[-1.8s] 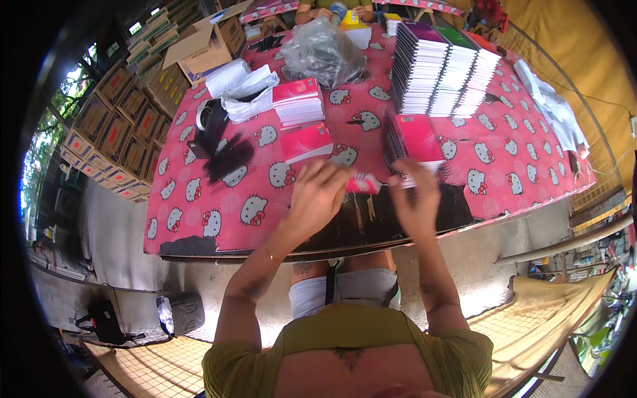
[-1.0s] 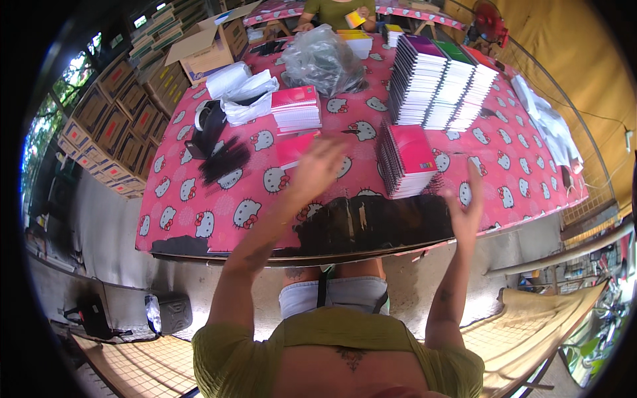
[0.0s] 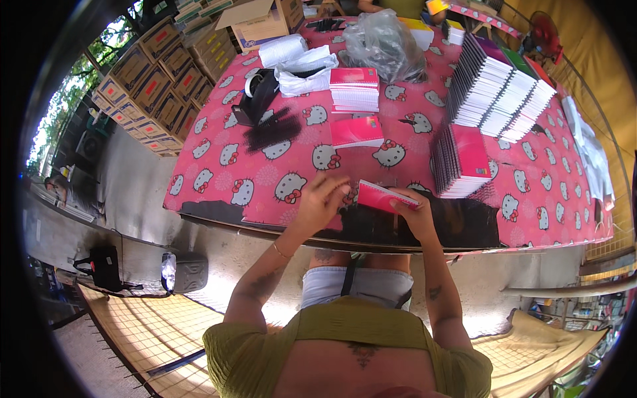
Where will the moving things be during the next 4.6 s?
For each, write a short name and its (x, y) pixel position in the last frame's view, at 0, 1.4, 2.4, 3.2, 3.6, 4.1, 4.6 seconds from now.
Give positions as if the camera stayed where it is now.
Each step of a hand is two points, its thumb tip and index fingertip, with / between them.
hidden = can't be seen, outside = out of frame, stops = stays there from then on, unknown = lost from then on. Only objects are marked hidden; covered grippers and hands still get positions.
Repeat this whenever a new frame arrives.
pink notebook: (386, 198) (390, 203) (388, 202) (390, 213) (378, 202) (385, 202) (378, 202)
black spiral binding coil: (340, 185) (347, 179) (343, 178) (361, 199) (359, 183) (369, 178) (372, 190)
left hand: (341, 185)/(344, 175) (372, 206)/(366, 175) (388, 227)/(377, 185) (377, 211)/(374, 203) (381, 230)/(377, 191) (391, 232)/(386, 195) (389, 242)/(389, 203)
right hand: (391, 203)/(390, 192) (392, 205)/(391, 191) (389, 209)/(387, 195) (384, 216)/(380, 204) (383, 210)/(381, 198) (387, 208)/(385, 199) (388, 208)/(386, 199)

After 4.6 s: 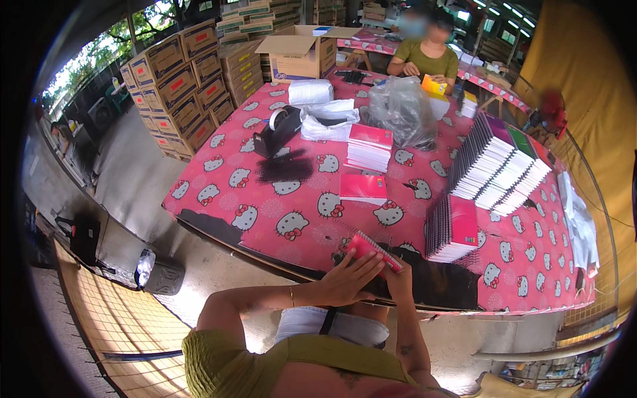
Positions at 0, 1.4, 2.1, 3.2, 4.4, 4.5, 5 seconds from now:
pink notebook: (375, 255) (387, 258) (389, 265) (422, 258) (473, 221) stops
pink notebook: (364, 186) (364, 186) (364, 186) (364, 186) (373, 186) (362, 183) (389, 250)
left hand: (377, 293)/(384, 258) (386, 260)/(388, 251) (383, 264)/(384, 255) (408, 253)/(420, 245) (372, 200)/(378, 190) (359, 203)/(369, 193) (338, 195)/(339, 185)
right hand: (382, 263)/(381, 254) (374, 262)/(378, 252) (394, 267)/(396, 262) (422, 260)/(431, 246) (450, 244)/(462, 231) (451, 243)/(463, 230) (395, 257)/(406, 244)

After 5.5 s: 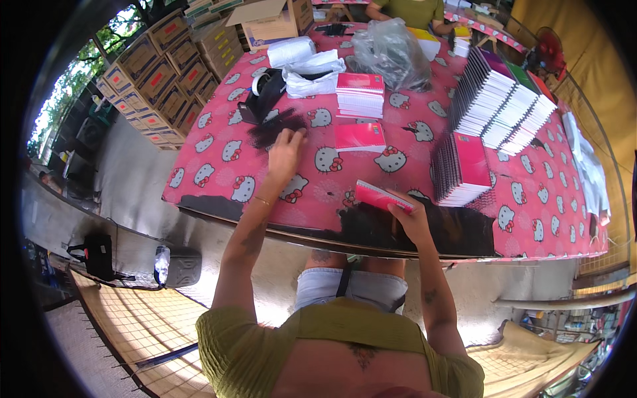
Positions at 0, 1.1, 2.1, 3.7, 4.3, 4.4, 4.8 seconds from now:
pink notebook: (384, 198) (385, 207) (391, 215) (388, 208) (382, 213) (371, 205) (377, 207)
black spiral binding coil: (289, 129) (341, 182) (359, 188) (375, 196) (377, 206) (367, 198) (374, 200)
left hand: (306, 143)/(303, 135) (362, 199)/(363, 188) (385, 213)/(375, 170) (395, 226)/(385, 184) (389, 235)/(385, 196) (387, 248)/(384, 210) (386, 226)/(389, 202)
right hand: (388, 206)/(386, 193) (393, 213)/(389, 202) (392, 214)/(391, 201) (382, 214)/(380, 201) (377, 218)/(375, 204) stops

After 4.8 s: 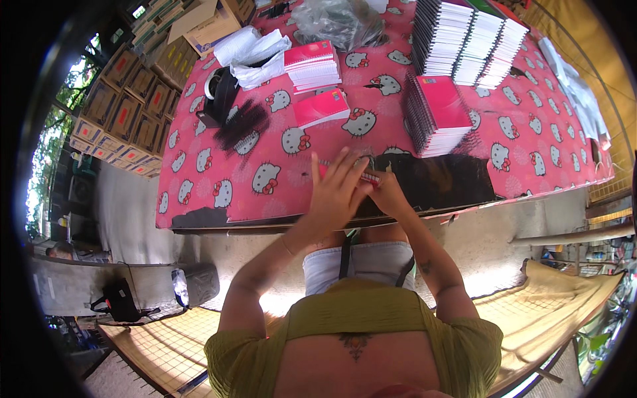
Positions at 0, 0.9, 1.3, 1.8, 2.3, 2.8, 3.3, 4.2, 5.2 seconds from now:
pink notebook: (352, 176) (359, 186) (373, 143) (442, 99) stops
pink notebook: (321, 106) (321, 106) (321, 106) (321, 106) (315, 105) (371, 166) (363, 170) (365, 172) (371, 175)
black spiral binding coil: hidden hidden hidden hidden hidden hidden (315, 168) (319, 166) (338, 152)
left hand: (369, 194)/(365, 167) (360, 183)/(366, 174) (357, 143)/(370, 130) (418, 107)/(435, 103) (312, 124)/(316, 109) (289, 143)/(287, 133) (312, 170)/(315, 166) (320, 172)/(321, 162) (360, 183)/(339, 142)
right hand: (357, 185)/(355, 170) (379, 178)/(380, 175) (436, 142)/(442, 126) (457, 128)/(465, 106) (455, 157)/(465, 135) (376, 172)/(386, 152) (368, 172)/(370, 158) (369, 180)/(366, 170) (370, 179)/(368, 167)

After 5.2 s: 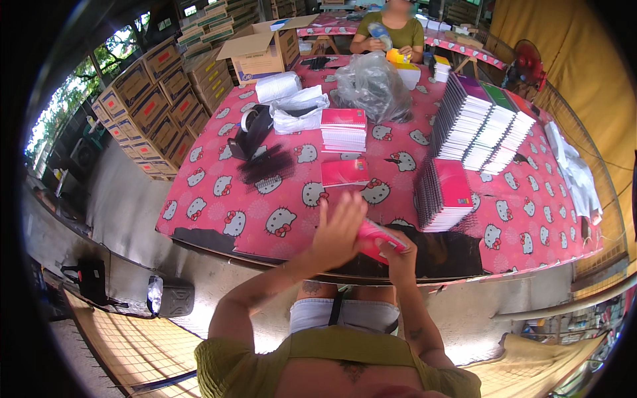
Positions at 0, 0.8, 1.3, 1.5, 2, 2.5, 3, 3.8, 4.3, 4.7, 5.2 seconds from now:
pink notebook: (379, 241) (374, 239) (373, 242) (368, 239) (377, 246) (376, 247) (457, 187) (453, 181) stops
pink notebook: (344, 171) (344, 171) (344, 171) (344, 171) (344, 171) (344, 171) (344, 171) (345, 172) (375, 234) stops
black spiral binding coil: (354, 215) (361, 227) (367, 236) (363, 234) hidden hidden hidden hidden hidden hidden hidden
black spiral binding coil: hidden hidden hidden hidden hidden hidden hidden hidden (280, 163) (287, 173) (331, 216)
left hand: (368, 246)/(358, 206) (378, 261)/(370, 222) (381, 258)/(370, 219) (381, 270)/(376, 232) (378, 245)/(379, 236) (377, 247)/(379, 237) (460, 170)/(467, 148) (342, 188)/(343, 177) (295, 179)/(295, 173) (295, 179)/(294, 174) (336, 225)/(337, 215)
right hand: (377, 244)/(378, 233) (369, 247)/(369, 234) (369, 249)/(367, 235) (368, 249)/(368, 235) (375, 249)/(378, 236) (393, 245)/(397, 242) (460, 200)/(474, 174) (428, 209)/(443, 186) (380, 239)/(391, 224) (378, 240)/(378, 231) (378, 238)/(377, 229)

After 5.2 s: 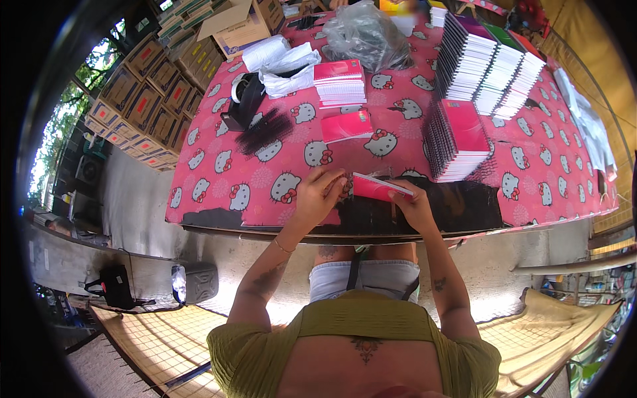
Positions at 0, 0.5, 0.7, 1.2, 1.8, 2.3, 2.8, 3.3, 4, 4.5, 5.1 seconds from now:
pink notebook: (382, 189) (383, 190) (380, 193) (387, 196) (392, 195) (386, 205) (385, 202) (387, 201) (383, 209) (385, 206) (376, 198)
black spiral binding coil: (336, 174) (342, 175) (343, 175) (348, 167) (358, 165) (360, 188) (357, 186) (364, 184) (360, 201) (361, 193) (361, 180)
left hand: (343, 183)/(343, 172) (351, 189)/(353, 175) (356, 188)/(358, 176) (376, 200)/(364, 169) (383, 209)/(370, 170) (370, 208)/(366, 191) (365, 197)/(361, 189) (386, 213)/(367, 169) (372, 217)/(367, 196) (367, 200)/(373, 192) (385, 230)/(375, 189)
right hand: (390, 192)/(388, 183) (391, 196)/(389, 187) (391, 196)/(388, 188) (393, 196)/(392, 186) (395, 195)/(393, 184) (392, 208)/(386, 196) (395, 203)/(390, 192) (388, 199)/(385, 186) (384, 212)/(379, 201) (384, 209)/(379, 197) (382, 201)/(379, 191)

